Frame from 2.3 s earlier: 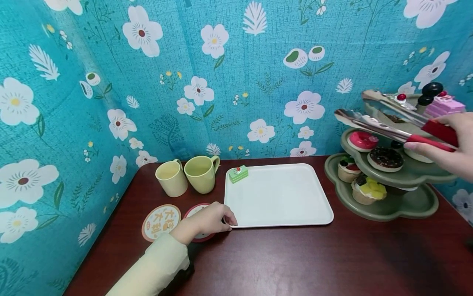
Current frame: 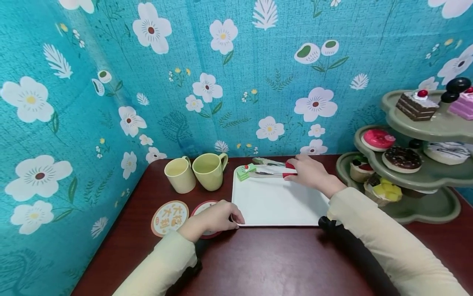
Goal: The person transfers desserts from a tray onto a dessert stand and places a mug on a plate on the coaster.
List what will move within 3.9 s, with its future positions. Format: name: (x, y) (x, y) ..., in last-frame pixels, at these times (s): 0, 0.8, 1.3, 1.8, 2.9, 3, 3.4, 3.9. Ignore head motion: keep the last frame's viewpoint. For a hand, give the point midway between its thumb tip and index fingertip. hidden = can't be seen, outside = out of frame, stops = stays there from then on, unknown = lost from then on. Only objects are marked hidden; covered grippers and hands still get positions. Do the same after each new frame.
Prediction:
red-handled metal tongs: (276, 168) (270, 172) (265, 173) (266, 174) (292, 176) (294, 176) (311, 179) (329, 188)
green layered cake slice: (246, 172) (245, 171) (245, 172) (246, 172) (267, 175) (269, 175) (284, 177) (298, 184)
right hand: (292, 172) (283, 175) (278, 175) (278, 175) (304, 178) (306, 179) (326, 183) (344, 190)

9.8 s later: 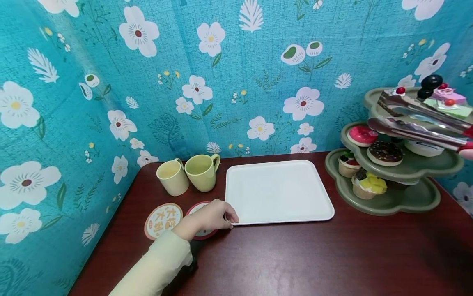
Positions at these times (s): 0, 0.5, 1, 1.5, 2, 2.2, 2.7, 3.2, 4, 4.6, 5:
red-handled metal tongs: hidden hidden (362, 158) (324, 172) (306, 181) (300, 182) (286, 188) (284, 191) (287, 193) stops
left hand: (238, 225) (238, 225) (238, 225) (238, 225) (239, 225) (239, 226) (238, 226) (238, 226) (237, 225) (213, 204) (195, 209)

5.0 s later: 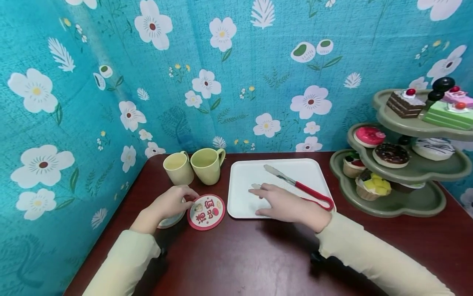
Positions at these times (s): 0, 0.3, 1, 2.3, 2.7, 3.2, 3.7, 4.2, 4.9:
red-rimmed round coaster: (206, 212) (206, 212) (205, 212) (212, 224) (214, 227) (218, 234) (227, 240) (243, 243) (258, 243)
left hand: (200, 201) (198, 203) (200, 201) (207, 218) (207, 223) (209, 231) (217, 238) (232, 239) (249, 241)
right hand: (257, 203) (237, 220) (228, 229) (243, 241) (246, 238) (247, 238) (255, 241) (270, 244) (285, 246)

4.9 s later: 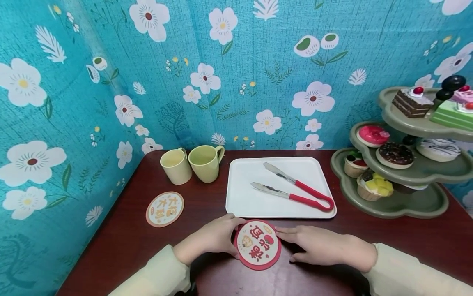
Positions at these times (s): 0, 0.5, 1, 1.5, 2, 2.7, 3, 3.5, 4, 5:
red-rimmed round coaster: (257, 244) (263, 245) (273, 249) (285, 251) (298, 253) (309, 253) (315, 254) (327, 256) (337, 254) (363, 254)
left hand: (248, 241) (255, 242) (265, 245) (276, 247) (288, 248) (294, 249) (297, 251) (304, 254) (308, 258) (291, 226)
right hand: (285, 248) (285, 242) (289, 239) (298, 238) (307, 239) (319, 238) (325, 238) (337, 239) (349, 238) (376, 238)

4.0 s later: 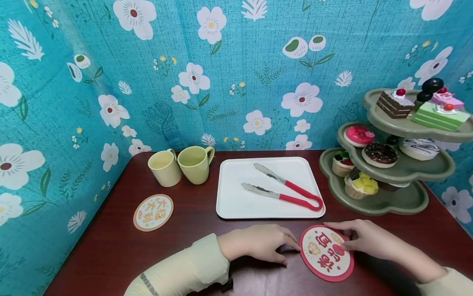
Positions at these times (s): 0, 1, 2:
red-rimmed round coaster: (326, 252) (351, 251) (373, 252)
left hand: (298, 258) (281, 226) (247, 202)
right hand: (337, 236) (363, 235) (386, 237)

